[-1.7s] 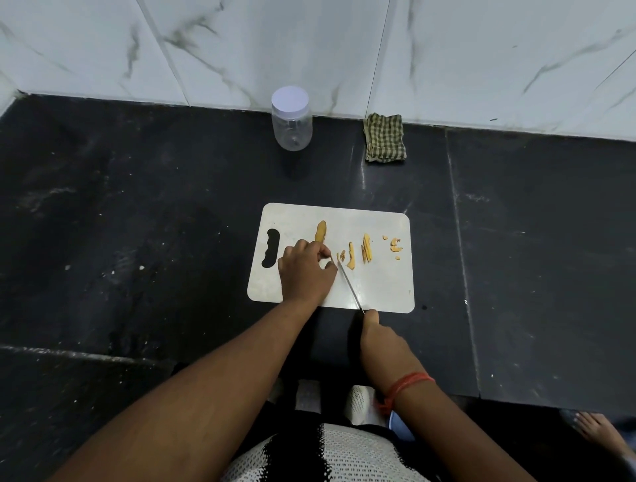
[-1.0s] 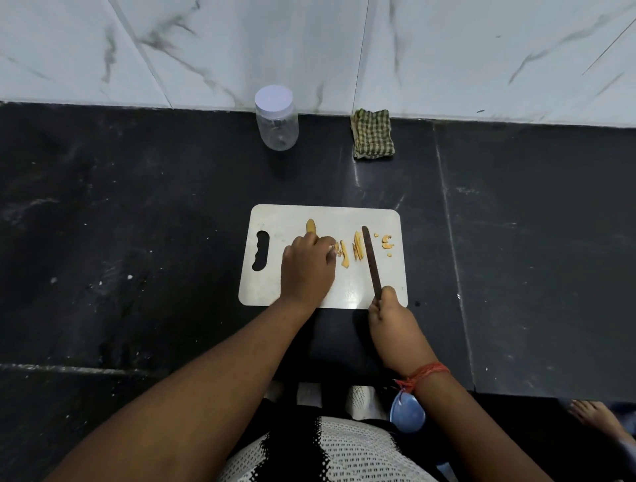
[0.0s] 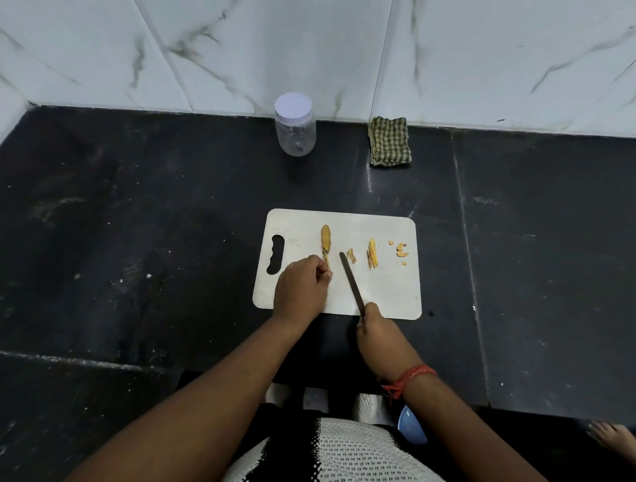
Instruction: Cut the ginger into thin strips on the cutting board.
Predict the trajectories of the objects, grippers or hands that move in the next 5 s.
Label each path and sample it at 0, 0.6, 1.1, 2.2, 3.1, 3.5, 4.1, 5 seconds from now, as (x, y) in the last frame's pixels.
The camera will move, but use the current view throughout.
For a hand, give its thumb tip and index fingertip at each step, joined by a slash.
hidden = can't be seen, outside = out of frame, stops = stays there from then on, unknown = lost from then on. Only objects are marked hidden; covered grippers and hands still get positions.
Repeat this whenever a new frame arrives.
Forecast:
long ginger slice: (327, 263) (340, 270) stops
left hand: (327, 272)/(324, 274) (340, 277)/(336, 278) (343, 279)/(337, 251) (344, 278)/(336, 262) (342, 276)/(338, 269) (346, 276)/(337, 271) (346, 275)/(336, 270) (344, 275)/(335, 264)
right hand: (364, 321)/(366, 325) (365, 317)/(368, 322) (366, 322)/(368, 327) (365, 329)/(360, 324) (368, 326)/(361, 319) (375, 323)/(369, 313) stops

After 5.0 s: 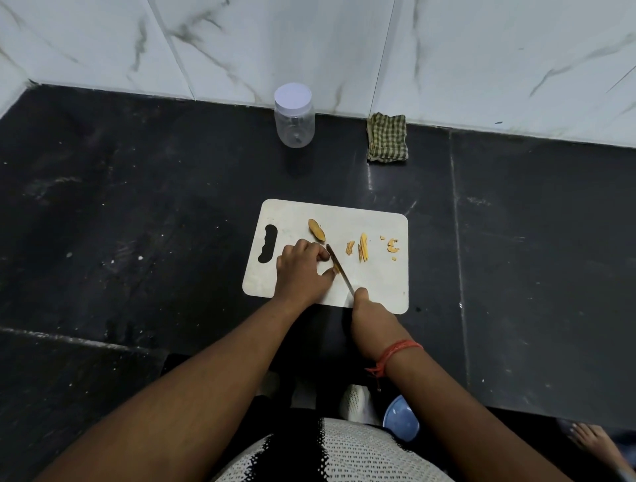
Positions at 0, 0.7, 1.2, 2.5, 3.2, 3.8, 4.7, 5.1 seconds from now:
kitchen knife: (345, 277) (347, 279) (348, 281) (348, 280) (351, 282) (350, 281) (353, 284) (353, 289)
left hand: (335, 266)/(327, 256) (336, 266)/(327, 256) (335, 265)/(326, 252) (334, 261)/(327, 254) (331, 259)/(328, 257) (326, 253)/(328, 254) (327, 251)/(329, 254) (331, 254)/(331, 258)
right hand: (363, 312)/(356, 303) (367, 315)/(362, 308) (369, 319)/(362, 310) (369, 318)/(361, 308) (372, 322)/(364, 313) (371, 319)/(362, 307) (376, 322)/(367, 312) (380, 335)/(368, 323)

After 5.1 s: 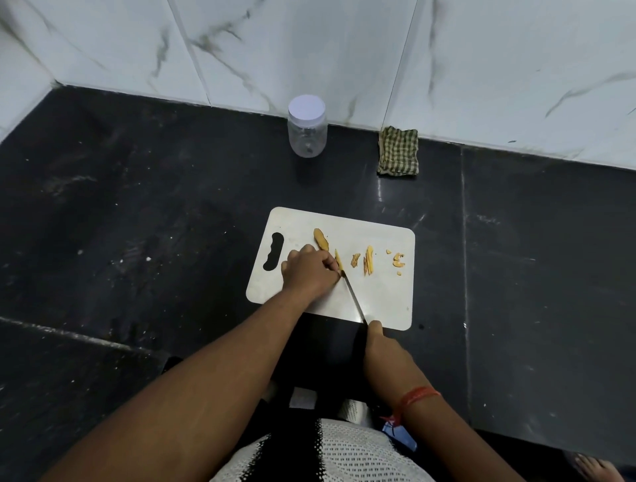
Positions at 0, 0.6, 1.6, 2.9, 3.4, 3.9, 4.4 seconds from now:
kitchen knife: (357, 303) (357, 293) (355, 291) (359, 301) (361, 298) (364, 288) (372, 284)
left hand: (336, 266)/(336, 270) (339, 266)/(338, 266) (340, 265)/(337, 266) (336, 264)/(336, 268) (336, 266)/(337, 268) (336, 267)/(336, 268) (347, 264)/(346, 243)
right hand: (382, 352)/(369, 338) (375, 333)/(368, 329) (373, 330)/(365, 324) (381, 345)/(372, 334) (381, 342)/(372, 331) (370, 325)/(371, 328) (373, 321)/(375, 325)

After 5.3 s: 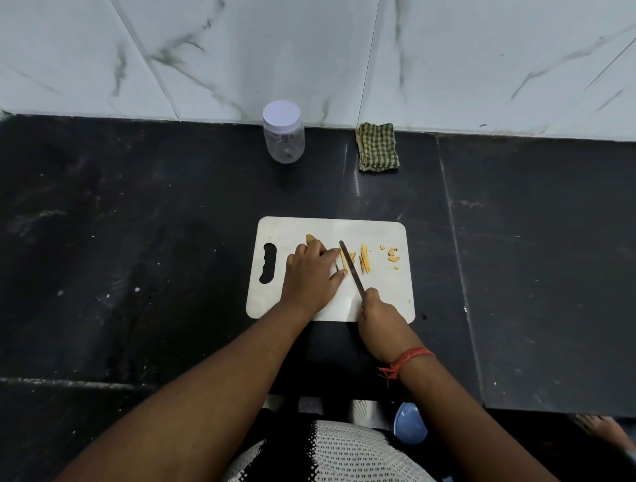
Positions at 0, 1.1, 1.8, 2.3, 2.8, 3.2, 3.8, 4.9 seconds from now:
kitchen knife: (355, 274) (353, 274) (353, 273) (353, 274) (352, 274) (354, 276) (354, 278) (359, 287)
left hand: (343, 268)/(334, 250) (341, 267)/(335, 255) (342, 267)/(335, 252) (343, 269)/(336, 252) (343, 267)/(335, 257) (340, 270)/(337, 259) (333, 278)/(336, 263) (326, 280)/(338, 264)
right hand: (370, 310)/(366, 308) (367, 312)/(361, 306) (367, 311)/(361, 303) (366, 312)/(362, 303) (366, 312)/(361, 302) (370, 312)/(364, 303) (367, 316)/(363, 304) (376, 326)/(368, 319)

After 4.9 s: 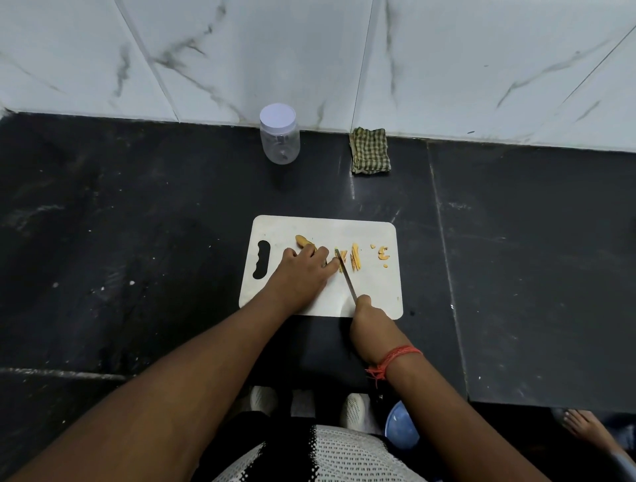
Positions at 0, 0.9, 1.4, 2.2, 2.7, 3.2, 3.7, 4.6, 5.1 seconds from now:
kitchen knife: (349, 282) (351, 286) (352, 289) (354, 292) (354, 296) (355, 303) (360, 307) (358, 292) (373, 282)
left hand: (318, 276)/(330, 260) (320, 271)/(330, 249) (324, 266)/(333, 243) (325, 270)/(335, 247) (323, 272)/(333, 248) (324, 270)/(333, 246) (329, 269)/(332, 243) (332, 290)/(332, 267) (338, 292)/(339, 269)
right hand: (364, 320)/(357, 313) (368, 324)/(363, 315) (371, 328)/(363, 320) (369, 330)/(363, 320) (374, 341)/(366, 330) (380, 350)/(369, 338) (374, 349)/(374, 351) (371, 327)/(371, 326) (380, 315)/(381, 317)

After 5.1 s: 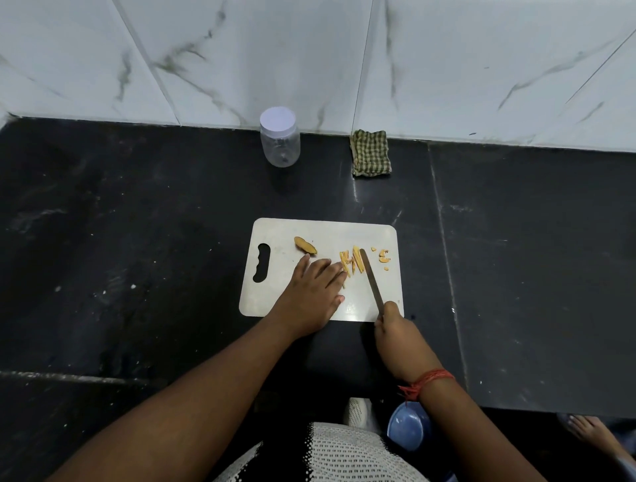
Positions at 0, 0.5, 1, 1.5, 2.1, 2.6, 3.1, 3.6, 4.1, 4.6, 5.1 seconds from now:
kitchen knife: (374, 286) (390, 276) (393, 270) (387, 271) (386, 276) (381, 273) (363, 274) (353, 286) (331, 298) (328, 293) (329, 293)
narrow ginger slice: hidden hidden hidden (337, 249) (355, 245) (322, 253) (315, 270) stops
left hand: (339, 296)/(341, 272) (348, 277)/(354, 257) (343, 244)/(357, 247) (329, 252)/(331, 250) (342, 247)/(344, 249) (315, 257)/(313, 260) (307, 277)/(308, 270) (315, 278)/(314, 266) (317, 280)/(310, 261) (318, 279)/(311, 255) (319, 278)/(310, 255)
right hand: (381, 319)/(383, 321) (392, 309)/(395, 315) (394, 303)/(397, 308) (389, 305)/(393, 310) (387, 310)/(392, 315) (383, 306)/(387, 311) (367, 306)/(371, 312) (356, 319)/(362, 323) (340, 330)/(341, 331) (339, 327)/(338, 326) (340, 326)/(339, 326)

